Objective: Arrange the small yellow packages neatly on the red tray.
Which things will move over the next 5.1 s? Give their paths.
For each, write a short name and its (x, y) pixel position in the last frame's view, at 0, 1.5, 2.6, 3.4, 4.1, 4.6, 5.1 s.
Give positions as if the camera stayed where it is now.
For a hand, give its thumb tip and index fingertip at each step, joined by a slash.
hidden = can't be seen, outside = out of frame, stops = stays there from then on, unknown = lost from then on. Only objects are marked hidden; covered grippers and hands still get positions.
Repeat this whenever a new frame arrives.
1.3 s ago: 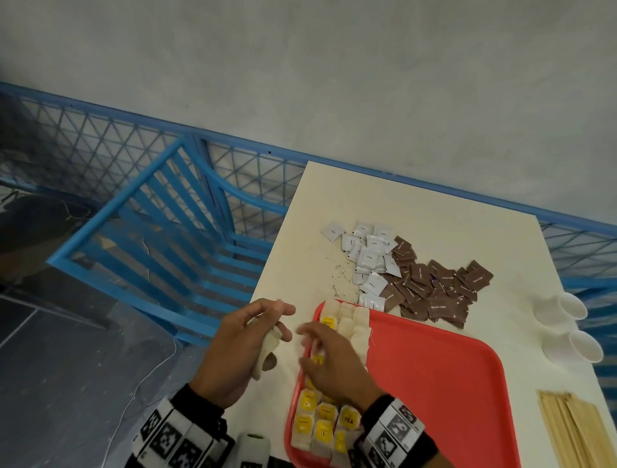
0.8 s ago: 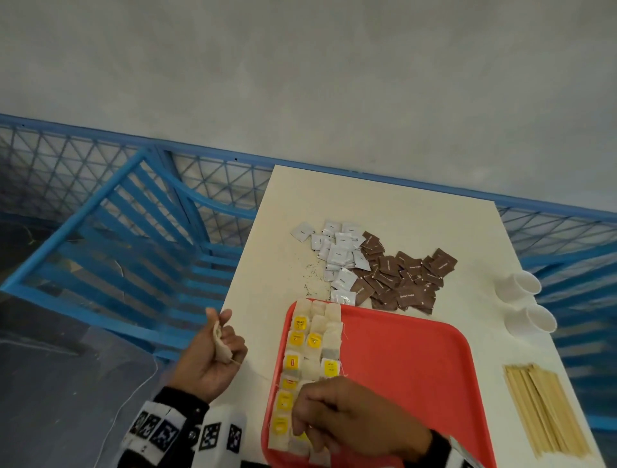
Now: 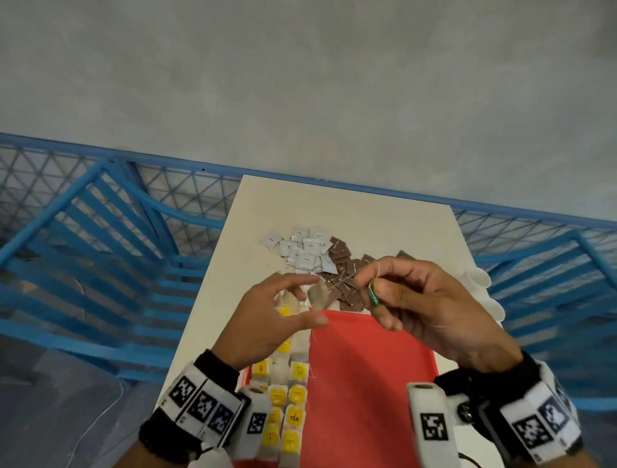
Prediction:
tea bag with green tag: (319, 294) (293, 325) (277, 371) hidden hidden (275, 371) (275, 371)
tea bag with yellow tag: hidden hidden (211, 365) (290, 335) (318, 312) (303, 302) (292, 299)
left hand: (327, 317)/(321, 278) (289, 334)/(290, 336) (210, 326)/(236, 347) (279, 295)/(293, 323) (296, 296)/(306, 328) (293, 290)/(289, 300) (287, 285)/(281, 292)
right hand: (376, 286)/(358, 286) (298, 322)/(298, 320) (279, 374)/(288, 368) (288, 352)/(301, 347) (330, 322)/(329, 329) (319, 328)/(324, 315) (299, 308)/(298, 299)

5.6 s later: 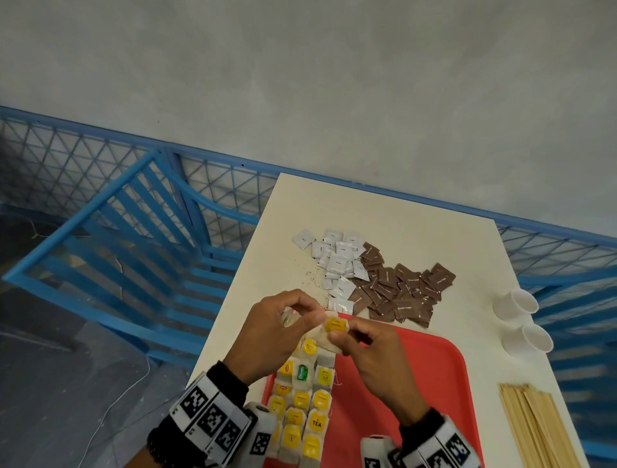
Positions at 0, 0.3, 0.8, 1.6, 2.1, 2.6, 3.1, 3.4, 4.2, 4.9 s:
tea bag with yellow tag: (334, 328) (325, 370) (322, 372) stops
tea bag with yellow tag: hidden hidden hidden (305, 366) (331, 354) (310, 340) (294, 371) (278, 381) (281, 383) (283, 384)
plain beige tea bag: hidden hidden hidden hidden hidden hidden hidden hidden (286, 358) (337, 330)
left hand: (321, 311)/(319, 315) (297, 363)/(292, 372) (305, 368)/(301, 370) (304, 351)/(319, 335) (333, 353)/(330, 342) (312, 328)/(311, 329) (260, 351)/(262, 360) (226, 338)/(242, 360) (292, 333)/(312, 322) (327, 329)/(330, 320)
right hand: (330, 334)/(340, 351) (323, 382)/(330, 385) (320, 382)/(331, 381) (310, 350)/(318, 345) (330, 348)/(329, 341) (304, 351)/(309, 351) (311, 376)/(318, 384) (286, 390)/(291, 392) (295, 345)/(295, 357) (346, 325)/(345, 325)

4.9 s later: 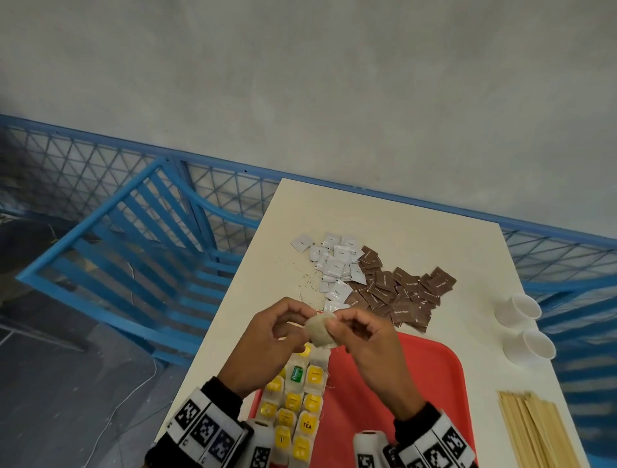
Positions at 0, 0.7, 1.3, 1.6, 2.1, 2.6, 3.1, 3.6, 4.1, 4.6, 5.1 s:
plain beige tea bag: (320, 330) (308, 322) (297, 346) (290, 351) (289, 348) (290, 349) (285, 355) (287, 360) (289, 396) stops
left hand: (310, 329)/(313, 320) (311, 327)/(308, 328) (289, 343)/(286, 333) (288, 342)/(293, 337) (282, 335)/(285, 320) (280, 339)/(292, 335) (284, 355)/(286, 347) (282, 355)/(273, 357) (274, 407)/(279, 395) (277, 421)/(287, 400) (283, 392)/(281, 394)
right hand: (329, 325)/(328, 325) (317, 326)/(316, 323) (306, 338)/(304, 347) (301, 345)/(299, 343) (299, 341)/(297, 337) (302, 349)/(297, 340) (295, 351)/(294, 346) (287, 348)/(288, 350) (300, 389)/(290, 396) (297, 383)/(289, 388) (336, 375)/(331, 381)

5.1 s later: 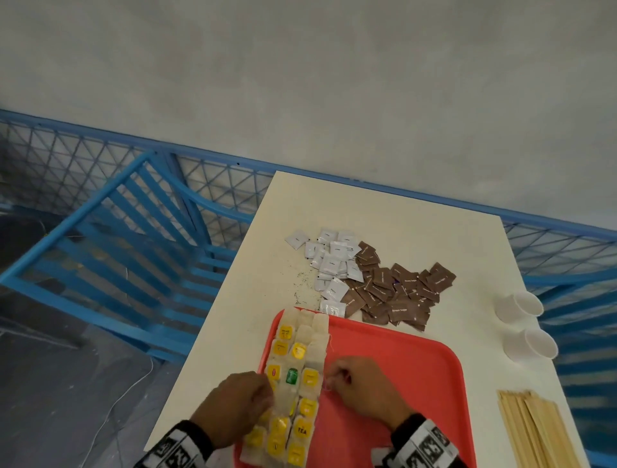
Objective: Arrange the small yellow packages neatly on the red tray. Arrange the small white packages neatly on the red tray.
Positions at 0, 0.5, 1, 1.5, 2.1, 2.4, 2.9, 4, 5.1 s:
bunch of white packets: (332, 259) (332, 259) (332, 260) (321, 260) (293, 261) (288, 270) (278, 276) (337, 383) (321, 407)
left hand: (275, 399)/(273, 401) (294, 284)/(286, 289) (341, 265)/(318, 241) (327, 269)/(316, 260) (298, 256)/(292, 250) (295, 268)/(292, 260) (278, 268)/(280, 261) (344, 376)/(346, 359) (332, 393)/(331, 397)
right hand: (331, 380)/(326, 386) (364, 271)/(364, 279) (360, 270)/(356, 269) (324, 251)/(330, 249) (318, 264)/(327, 246) (329, 265)/(329, 257) (321, 266)/(318, 262) (357, 369)/(354, 375) (336, 359)/(334, 366)

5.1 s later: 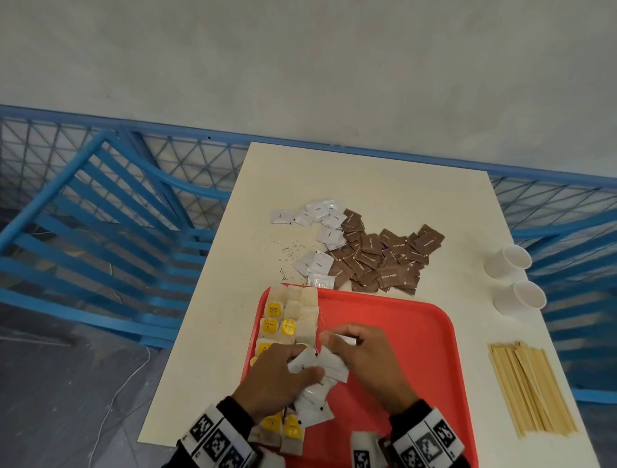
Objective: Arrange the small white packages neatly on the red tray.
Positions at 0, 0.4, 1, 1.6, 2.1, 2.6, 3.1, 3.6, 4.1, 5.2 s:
bunch of white packets: (312, 382) (304, 386) (275, 387) (314, 348) (318, 363) (293, 384) (293, 385) (296, 360) (301, 358) (277, 391)
small white packet: (334, 361) (322, 351) (329, 310) stops
small white packet: hidden hidden hidden hidden (336, 340) (355, 311) (350, 314) stops
left hand: (323, 367)/(322, 371) (314, 367)/(316, 368) (283, 369)/(282, 378) (320, 331)/(324, 330) (334, 346)/(334, 347) (304, 364)/(291, 381) (302, 363)/(289, 381) (304, 334)/(301, 355) (323, 346)/(316, 358) (297, 384)/(284, 400)
right hand: (324, 333)/(323, 340) (332, 333)/(323, 355) (331, 310)/(338, 315) (321, 345)/(341, 362) (343, 340)/(343, 348) (360, 309)/(369, 316) (350, 314)/(362, 308) (322, 328)/(332, 345) (344, 348)/(346, 362) (333, 348)/(348, 351)

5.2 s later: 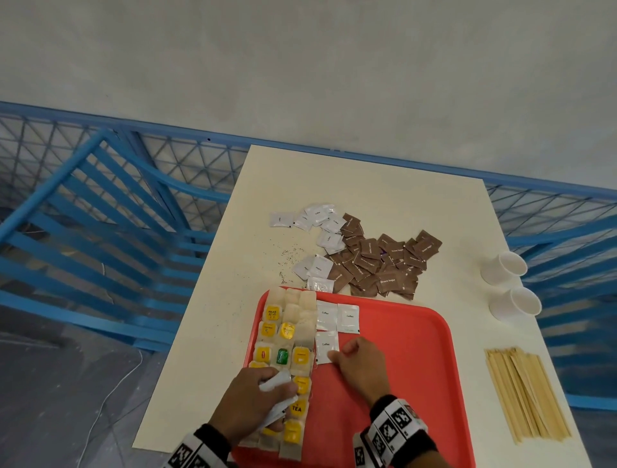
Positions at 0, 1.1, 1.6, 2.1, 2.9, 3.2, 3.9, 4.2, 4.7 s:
bunch of white packets: (278, 396) (284, 382) (317, 401) (320, 407) (288, 399) (307, 359) (294, 345) (303, 377) (275, 378)
small white packet: hidden hidden (352, 369) (347, 372) (350, 347) (357, 346) stops
small white packet: hidden hidden hidden hidden hidden hidden (317, 368) (327, 343) (338, 379)
left hand: (298, 388)/(284, 404) (291, 351)/(302, 371) (343, 368)/(335, 390) (342, 380)/(341, 401) (299, 364)/(309, 376) (308, 341)/(318, 332) (309, 337)/(312, 325) (319, 354)/(322, 363) (289, 360)/(291, 370)
right hand: (333, 352)/(347, 355) (321, 348)/(329, 356) (360, 346)/(359, 366) (345, 371)/(344, 377) (358, 339)/(362, 347) (311, 368)/(329, 384) (330, 355)/(334, 371) (344, 347)/(341, 360) (346, 378)/(348, 388)

